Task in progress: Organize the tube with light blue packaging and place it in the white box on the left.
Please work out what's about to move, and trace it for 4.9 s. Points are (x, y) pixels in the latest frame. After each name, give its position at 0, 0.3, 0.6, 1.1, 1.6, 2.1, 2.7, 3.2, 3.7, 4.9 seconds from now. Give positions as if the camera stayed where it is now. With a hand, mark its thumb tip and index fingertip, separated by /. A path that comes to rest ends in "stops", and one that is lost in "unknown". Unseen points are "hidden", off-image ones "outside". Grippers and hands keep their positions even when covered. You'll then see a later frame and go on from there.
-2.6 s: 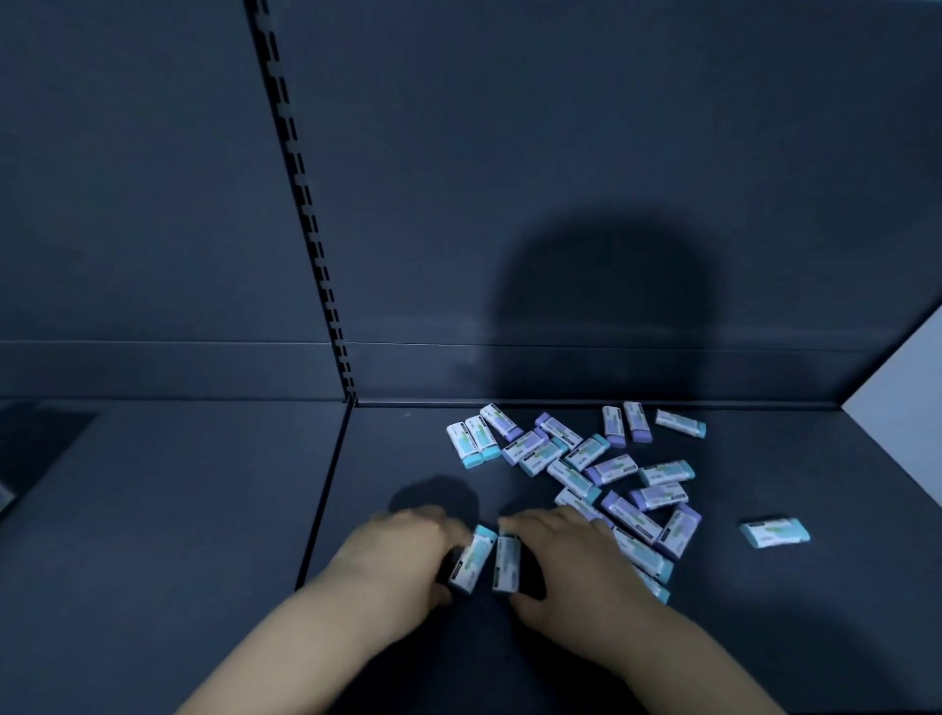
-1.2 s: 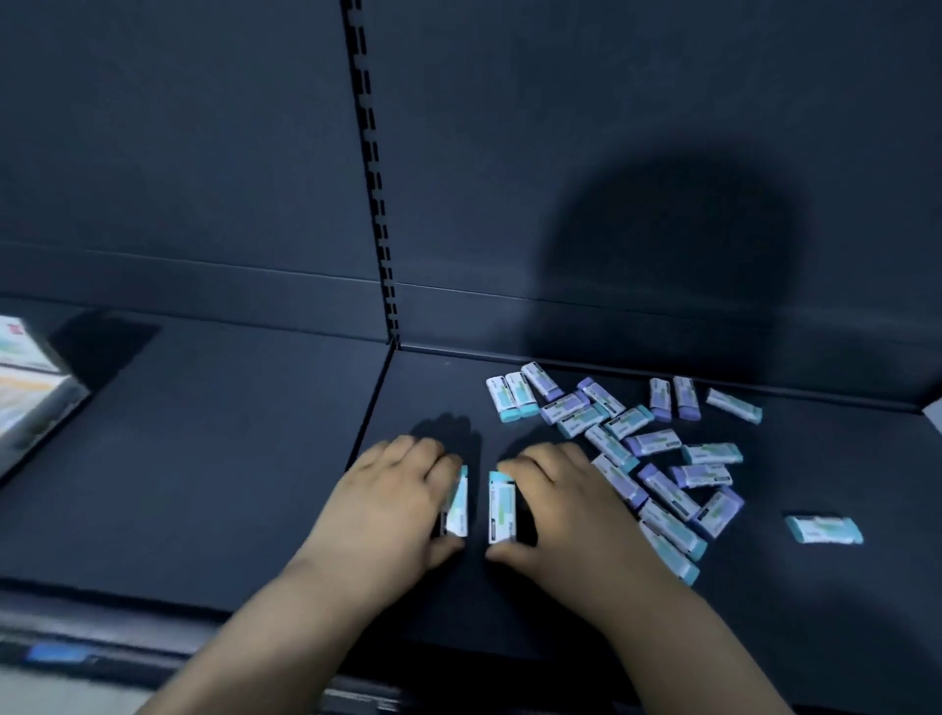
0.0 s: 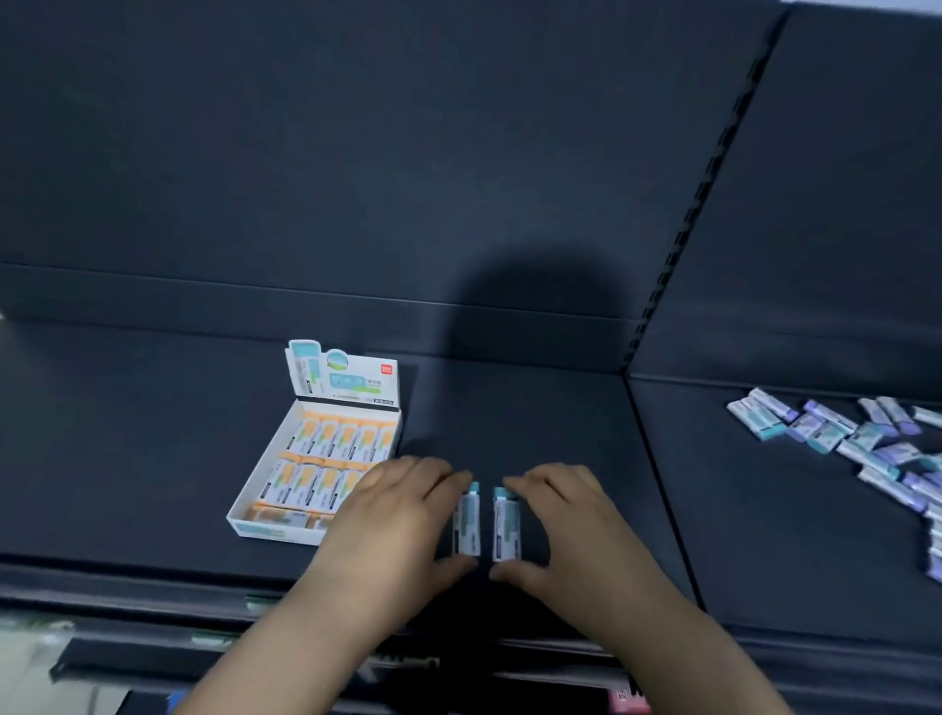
light blue wrapped eraser: (467, 520) (435, 491) (314, 441) (293, 422) (304, 438) (304, 429) stops
light blue wrapped eraser: (506, 525) (481, 492) (405, 467) (318, 423) (320, 434) (315, 430) (322, 429) stops
left hand: (467, 599)/(459, 499) (443, 566)/(428, 478) (309, 503)/(297, 430) (301, 441)/(326, 373) (316, 448)/(334, 398) (303, 432)/(322, 409) (312, 435)/(320, 406) (319, 484)/(321, 448) (382, 514)/(376, 481) (779, 653)/(755, 580)
right hand: (477, 563)/(490, 459) (456, 533)/(462, 436) (376, 501)/(395, 410) (288, 443)/(324, 370) (307, 450)/(323, 405) (305, 443)/(320, 411) (312, 464)/(329, 439) (361, 430)/(374, 396) (415, 470)/(427, 434) (865, 597)/(840, 538)

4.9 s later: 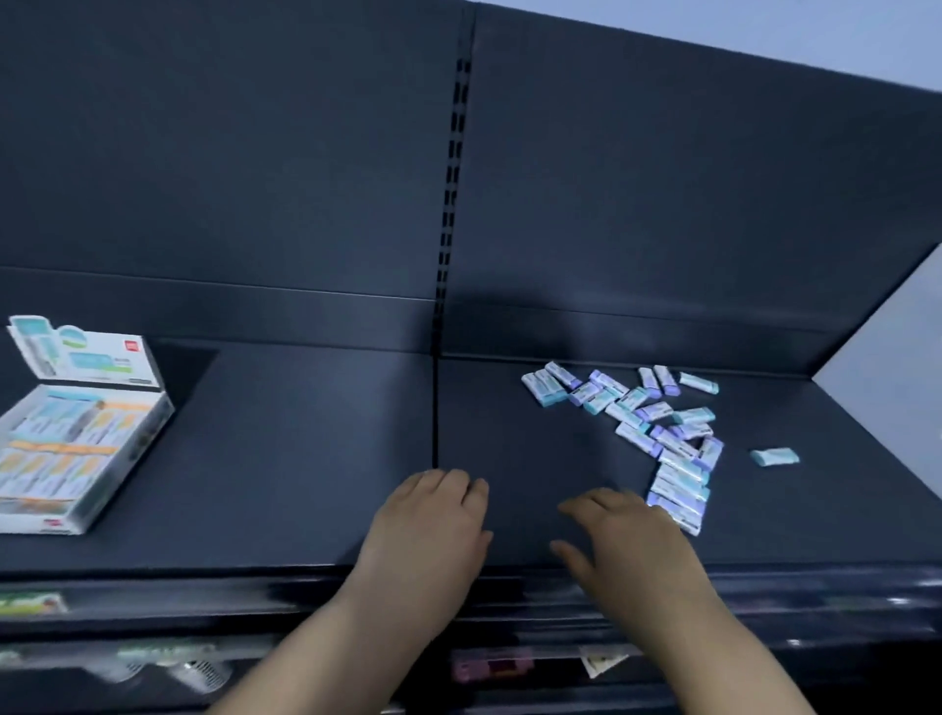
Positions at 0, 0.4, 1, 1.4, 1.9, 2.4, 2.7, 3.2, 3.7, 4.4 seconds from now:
light blue wrapped eraser: (537, 389) (537, 389) (537, 389) (537, 389) (532, 422) (540, 445) (539, 442) (521, 439) (520, 466) (521, 461)
light blue wrapped eraser: (552, 385) (552, 385) (552, 385) (549, 381) (528, 409) (557, 454) (559, 447) (566, 454) stops
left hand: (483, 585)/(473, 523) (489, 546)/(480, 488) (488, 494)/(478, 447) (499, 483)/(487, 435) (510, 492)/(498, 443) (534, 441)/(546, 410) (554, 441)/(552, 401) (521, 435)/(523, 408) (512, 446)/(546, 415) (520, 441)/(497, 452)
right hand: (541, 524)/(543, 478) (547, 492)/(549, 454) (569, 429)/(567, 399) (541, 393)/(546, 372) (542, 426)/(520, 404) (570, 460)/(546, 435) (563, 460)/(542, 415) (574, 451)/(570, 436) (573, 471)/(571, 436) (571, 469)/(566, 444)

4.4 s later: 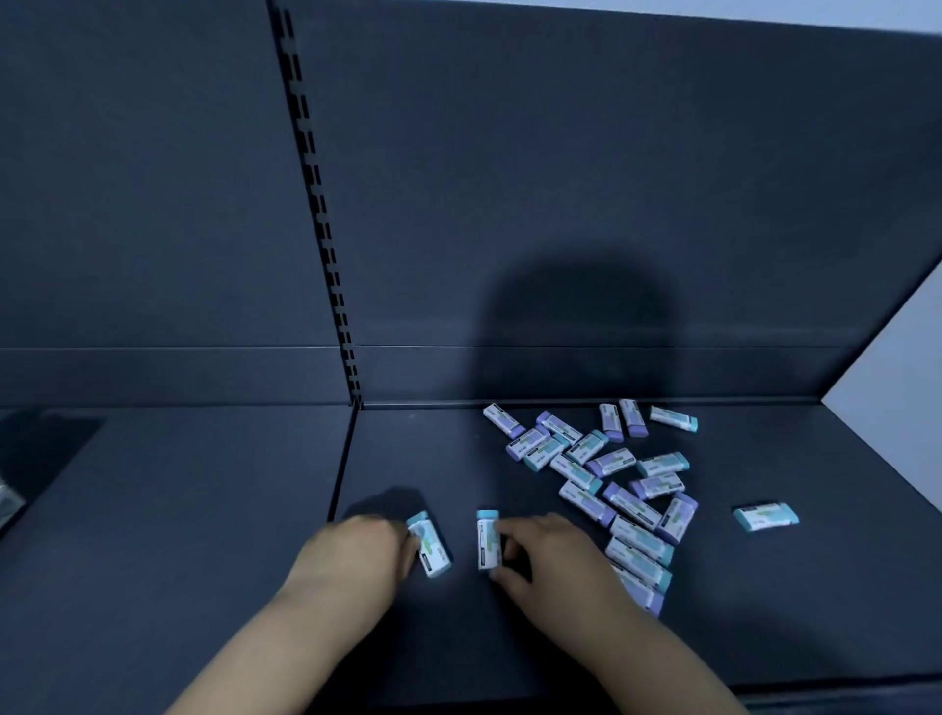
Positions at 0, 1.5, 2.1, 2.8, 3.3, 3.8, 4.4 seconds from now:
light blue wrapped eraser: (428, 544) (443, 549) (368, 572) (242, 604) outside outside outside
light blue wrapped eraser: (489, 540) (484, 540) (397, 573) (275, 597) outside outside outside
left hand: (422, 522)/(402, 532) (462, 576)/(456, 490) (359, 629)/(369, 565) (228, 679)/(229, 578) outside outside outside
right hand: (485, 556)/(485, 520) (466, 580)/(470, 487) (365, 611)/(388, 525) (232, 660)/(255, 539) outside outside outside

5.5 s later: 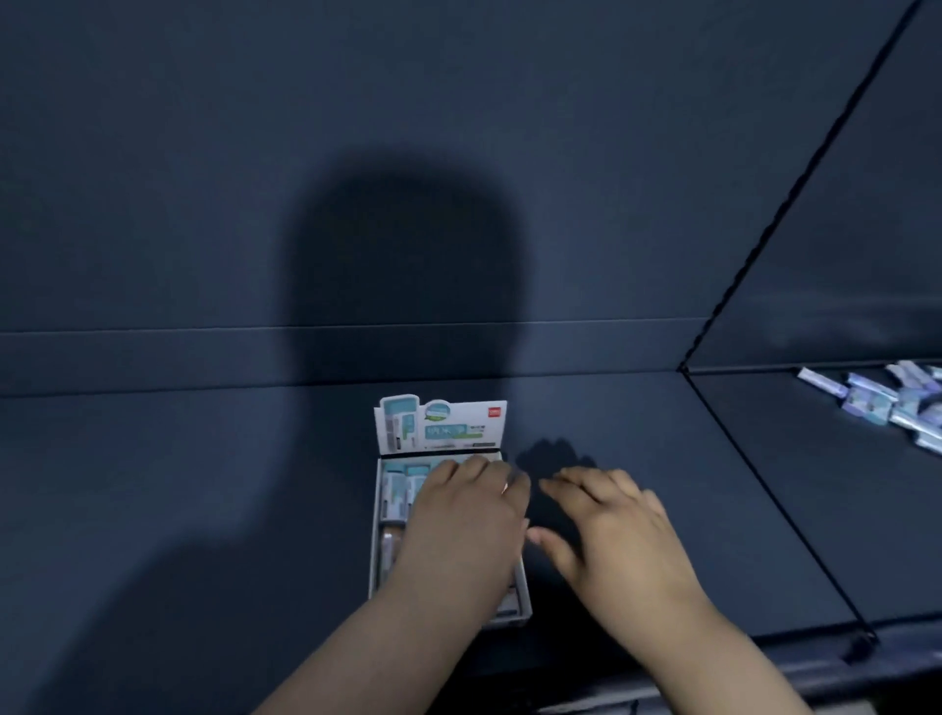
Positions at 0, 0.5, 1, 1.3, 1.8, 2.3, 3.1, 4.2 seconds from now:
left hand: (516, 557)/(511, 504) (698, 633)/(677, 557) (906, 567)/(873, 491) (901, 536)/(870, 469) outside outside outside outside
right hand: (532, 532)/(548, 495) (741, 615)/(741, 546) (932, 614)/(903, 535) (933, 553)/(905, 482) outside outside outside outside

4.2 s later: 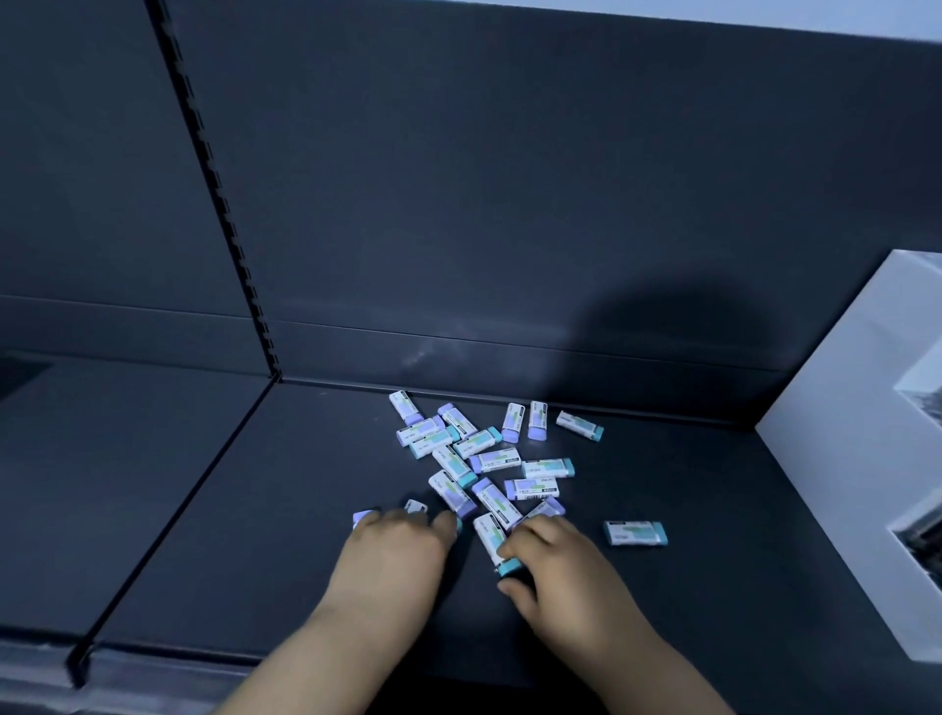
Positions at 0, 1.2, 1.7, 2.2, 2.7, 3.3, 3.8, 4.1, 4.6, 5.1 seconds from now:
light blue wrapped eraser: (455, 525) (447, 565) (458, 574) (330, 550) (56, 543) outside outside outside outside outside
light blue wrapped eraser: (496, 543) (486, 570) (483, 569) (354, 549) (60, 540) outside outside outside outside outside
left hand: (422, 595)/(431, 555) (454, 585)/(471, 500) (465, 579)/(480, 508) (314, 615)/(337, 529) outside/(60, 517) outside outside outside outside outside
right hand: (495, 571)/(492, 538) (468, 611)/(485, 520) (467, 588)/(470, 524) (322, 582)/(332, 503) outside/(64, 526) outside outside outside outside outside

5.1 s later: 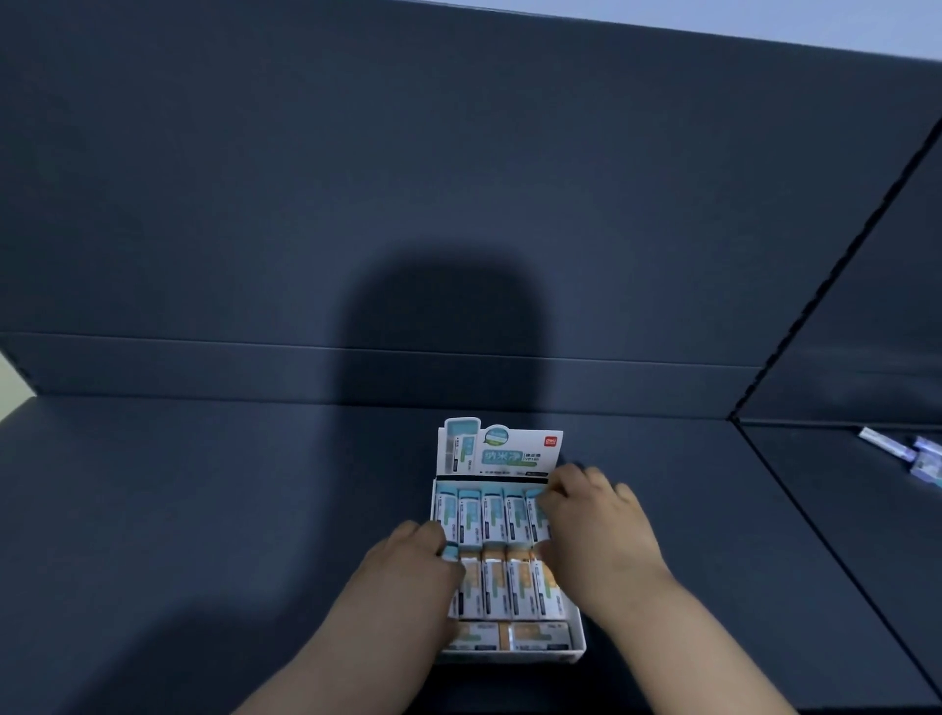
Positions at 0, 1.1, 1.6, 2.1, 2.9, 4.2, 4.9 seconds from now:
light blue wrapped eraser: (452, 569) hidden (431, 562) (431, 562) hidden hidden hidden
left hand: (460, 593)/(469, 544) (531, 635)/(521, 577) (818, 563)/(782, 501) outside/(913, 513) outside/(927, 484) outside outside
right hand: (533, 525)/(526, 490) (610, 596)/(620, 536) (869, 585)/(834, 516) outside outside outside outside

